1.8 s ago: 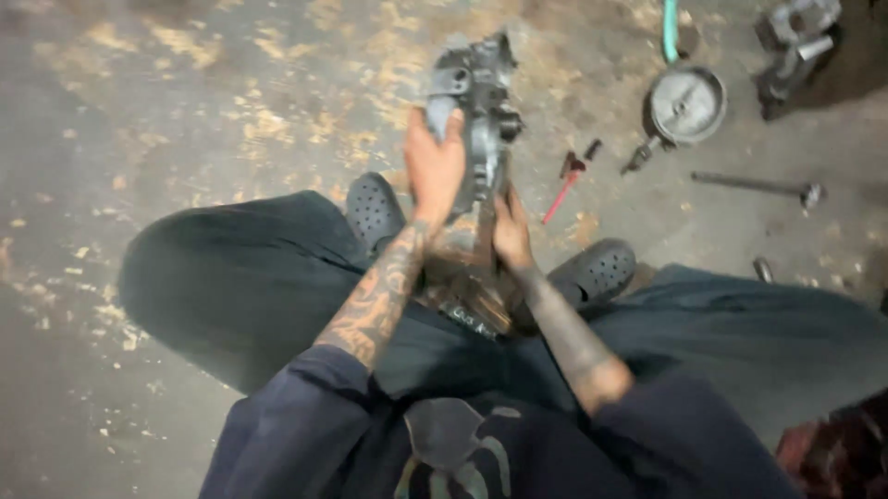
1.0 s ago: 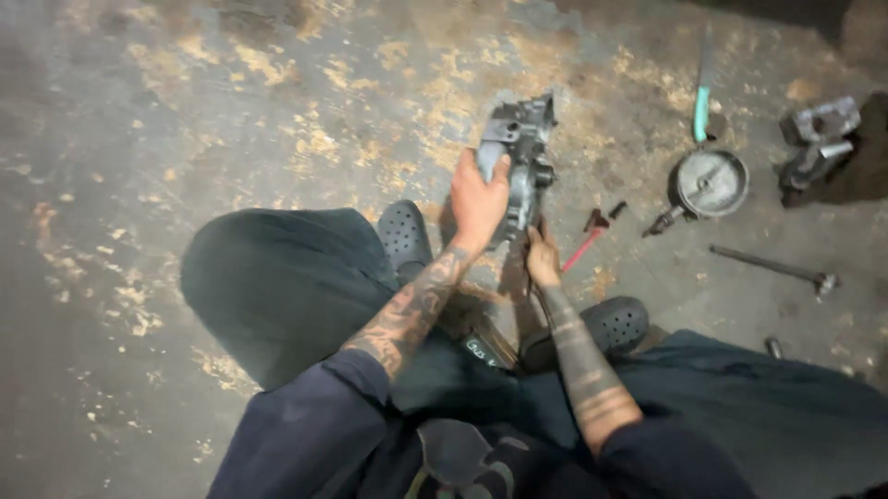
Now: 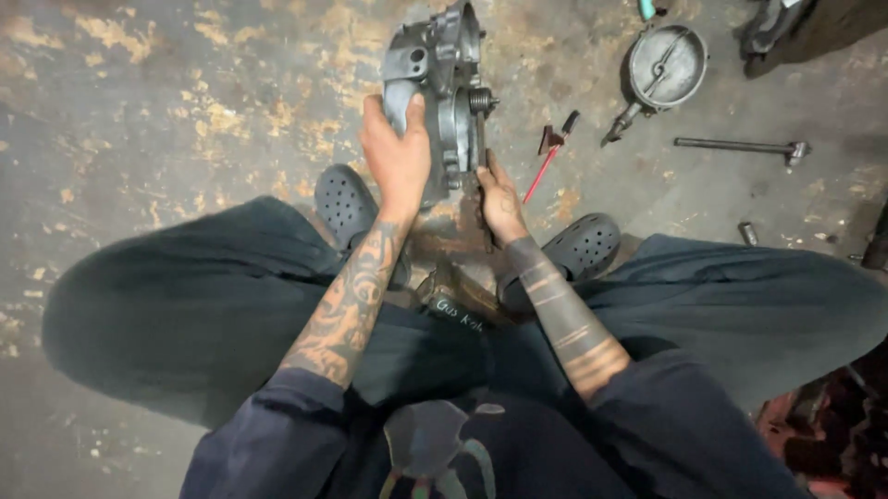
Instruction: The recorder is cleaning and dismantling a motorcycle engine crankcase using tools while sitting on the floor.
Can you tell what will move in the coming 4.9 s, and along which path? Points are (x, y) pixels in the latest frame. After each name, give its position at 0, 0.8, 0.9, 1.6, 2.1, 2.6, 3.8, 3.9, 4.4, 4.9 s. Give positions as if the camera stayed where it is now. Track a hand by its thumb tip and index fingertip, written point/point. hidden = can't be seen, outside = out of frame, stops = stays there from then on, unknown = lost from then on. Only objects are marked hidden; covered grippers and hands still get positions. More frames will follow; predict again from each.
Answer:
grey metal engine crankcase half: (437, 97) (436, 104) (434, 104) (439, 108) (442, 121) (436, 129) (429, 121) (426, 124) (434, 124) (425, 133)
long flat metal file: (481, 166) (473, 132) (471, 152) (471, 190) (475, 230) (471, 169) (467, 124) (468, 119) (486, 139) (477, 184)
left hand: (418, 107)/(396, 109) (419, 114)/(400, 116) (418, 112)/(399, 114) (424, 112)/(403, 109) (428, 115)/(401, 108) (426, 119)/(405, 117) (413, 119)/(389, 116) (413, 120)/(389, 119) (414, 115)/(391, 114) (405, 108)/(378, 94)
right hand: (481, 169)/(488, 150) (474, 168)/(486, 125) (474, 188)/(483, 140) (464, 222)/(480, 186) (469, 238)/(479, 206) (464, 212)/(481, 180) (464, 145)/(478, 114) (467, 143)/(478, 112) (479, 161)/(489, 136) (475, 199)/(487, 170)

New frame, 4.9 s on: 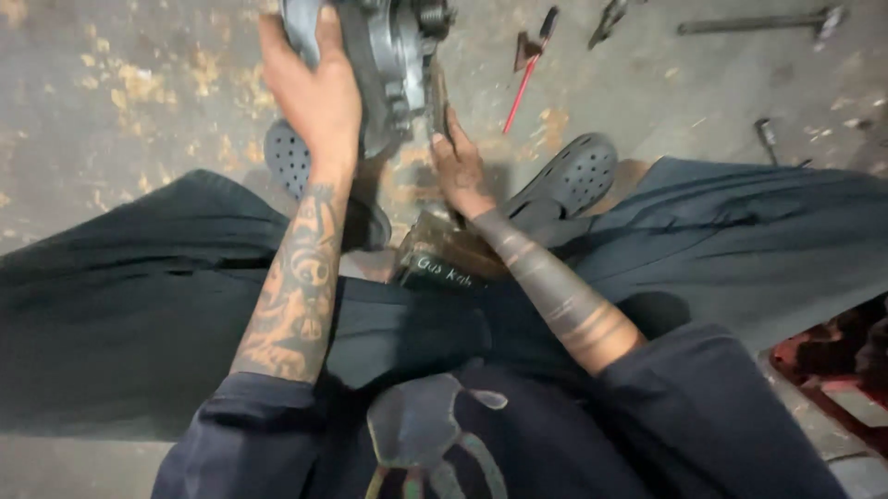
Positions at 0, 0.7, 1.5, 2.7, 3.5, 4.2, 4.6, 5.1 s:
grey metal engine crankcase half: (368, 55) (371, 21) outside outside outside (328, 13) outside outside
long flat metal file: (440, 118) (435, 138) (433, 138) (454, 124) outside outside outside outside
left hand: (327, 16)/outside outside outside outside outside outside outside outside
right hand: (439, 135)/(450, 101) (439, 152)/(440, 117) (428, 159)/(437, 120) (447, 157)/(466, 107) outside outside outside outside

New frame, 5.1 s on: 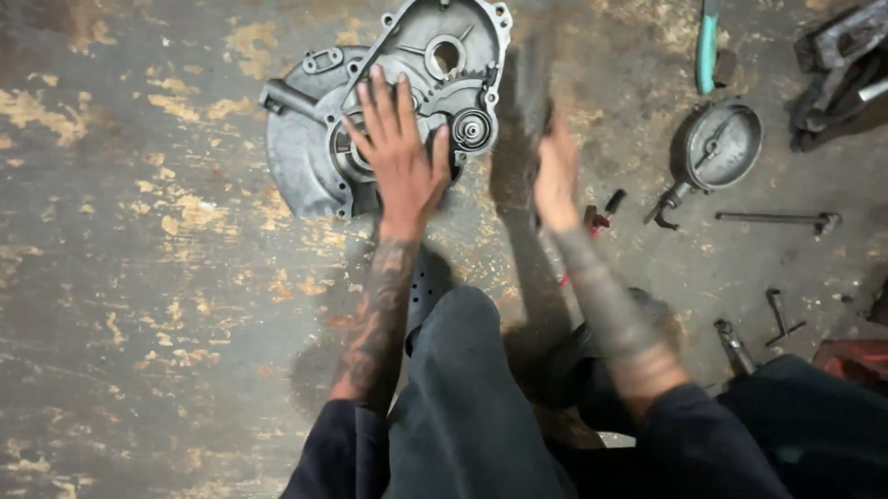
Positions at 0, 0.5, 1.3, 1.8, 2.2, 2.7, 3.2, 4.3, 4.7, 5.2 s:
long flat metal file: (537, 111) (512, 131) (515, 128) (486, 78) (496, 81) (510, 92) (503, 158) (487, 167) (496, 147) (505, 81)
left hand: (444, 121)/(400, 77) (437, 115)/(422, 66) (434, 127)/(429, 71) (433, 129)/(427, 73) (436, 132)/(428, 76) (430, 132)/(423, 76) (427, 129)/(423, 72) (433, 117)/(423, 76) (439, 116)/(423, 77) (437, 126)/(429, 79)
right hand: (534, 140)/(544, 95) (513, 173)/(524, 126) (524, 167)/(529, 125) (511, 121)/(504, 75) (508, 129)/(511, 81) (508, 139)/(526, 95) (494, 200)/(508, 161) (469, 203)/(493, 178) (476, 178)/(505, 151) (510, 140)/(520, 90)

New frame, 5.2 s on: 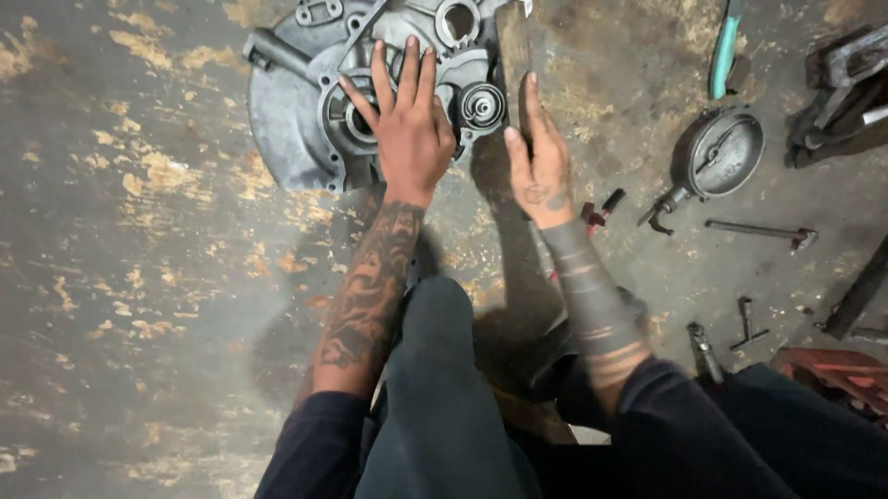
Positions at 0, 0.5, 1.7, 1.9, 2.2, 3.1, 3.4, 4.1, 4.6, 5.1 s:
grey metal engine crankcase half: (382, 80) (381, 77) (381, 65) (380, 70) (379, 73) (384, 62) (389, 65) (392, 66) (393, 69) (393, 55)
long flat metal file: (516, 67) (515, 44) (538, 51) (527, 17) (543, 31) (550, 33) outside outside outside (346, 98)
left hand: (432, 104)/(431, 48) (432, 107)/(431, 44) (433, 94)/(428, 31) (429, 93)/(425, 33) (431, 99)/(424, 36) (433, 96)/(431, 34) (438, 96)/(433, 32) (442, 95)/(435, 31) (428, 95)/(415, 60) (309, 160)/(281, 138)
right hand: (512, 133)/(531, 80) (532, 104)/(535, 48) (548, 109)/(560, 47) (535, 68)/(546, 12) (561, 88)/(567, 26) (547, 98)/(569, 32) (510, 11)/outside (498, 12)/outside (451, 47)/outside (377, 142)/(357, 94)

